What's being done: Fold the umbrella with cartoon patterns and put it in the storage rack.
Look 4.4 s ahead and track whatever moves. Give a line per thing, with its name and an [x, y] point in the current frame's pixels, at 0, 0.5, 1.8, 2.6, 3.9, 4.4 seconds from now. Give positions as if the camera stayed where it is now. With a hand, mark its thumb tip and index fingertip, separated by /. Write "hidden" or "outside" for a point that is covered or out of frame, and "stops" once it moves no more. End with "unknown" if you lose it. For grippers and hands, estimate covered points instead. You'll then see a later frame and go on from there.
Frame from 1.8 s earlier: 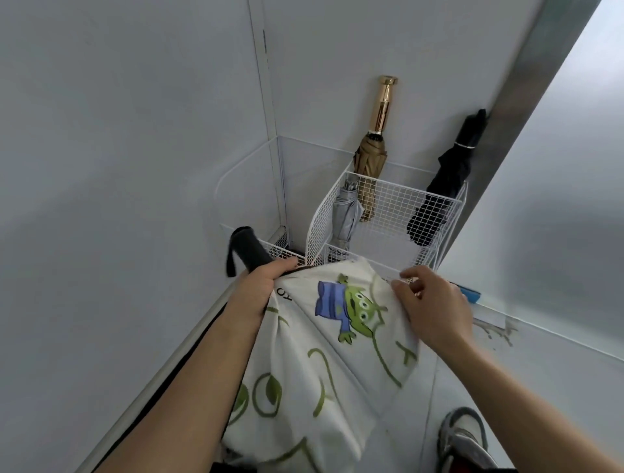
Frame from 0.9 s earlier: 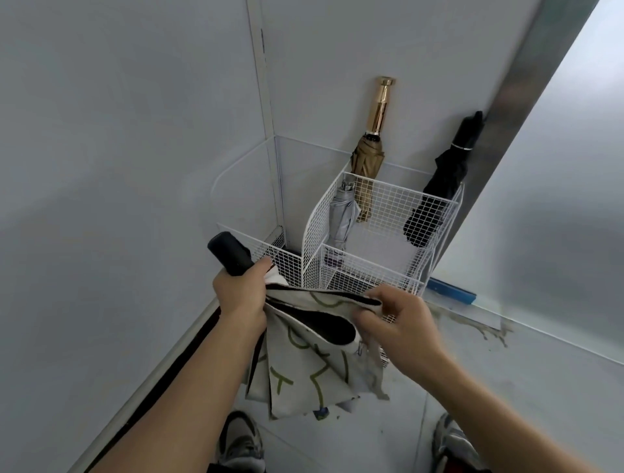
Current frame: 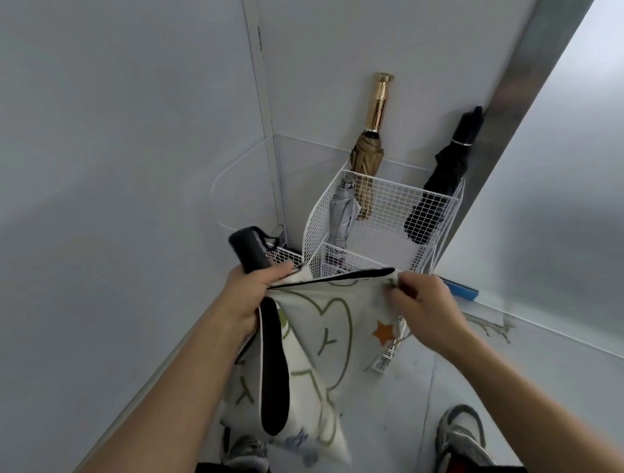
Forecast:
white cartoon-patterned folding umbrella: [302, 346] [301, 351] [303, 315] [321, 329] [319, 326] [328, 326]
left hand: [295, 266]/[281, 269] [294, 256]/[293, 266] [296, 281]/[282, 278] [321, 259]/[323, 262] [310, 278]/[298, 267] [327, 262]/[324, 248]
right hand: [387, 286]/[393, 305] [379, 277]/[374, 269] [309, 365]/[328, 320] [329, 325]/[312, 339] [375, 281]/[373, 268] [333, 341]/[317, 335]

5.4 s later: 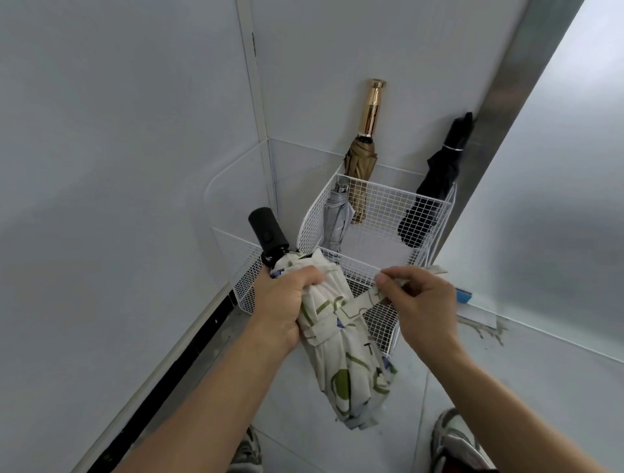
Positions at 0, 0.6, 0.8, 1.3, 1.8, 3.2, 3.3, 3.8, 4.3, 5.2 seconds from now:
white cartoon-patterned folding umbrella: [329, 327] [338, 321] [333, 327] [317, 325] [311, 321] [312, 316] [314, 319] [320, 329] [378, 299] [407, 232]
left hand: [326, 279]/[310, 262] [323, 272]/[330, 242] [339, 279]/[312, 268] [316, 277]/[310, 269] [307, 277]/[316, 245] [319, 270]/[308, 261] [313, 270]/[315, 262] [323, 271]/[309, 264] [289, 226]/[290, 231] [322, 238]/[306, 225]
right hand: [374, 278]/[377, 273] [348, 313]/[340, 312] [348, 298]/[348, 299] [370, 286]/[372, 261] [327, 314]/[310, 328] [328, 314]/[325, 316] [325, 316]/[309, 330] [312, 353]/[307, 340] [358, 279]/[358, 290] [397, 225]/[413, 232]

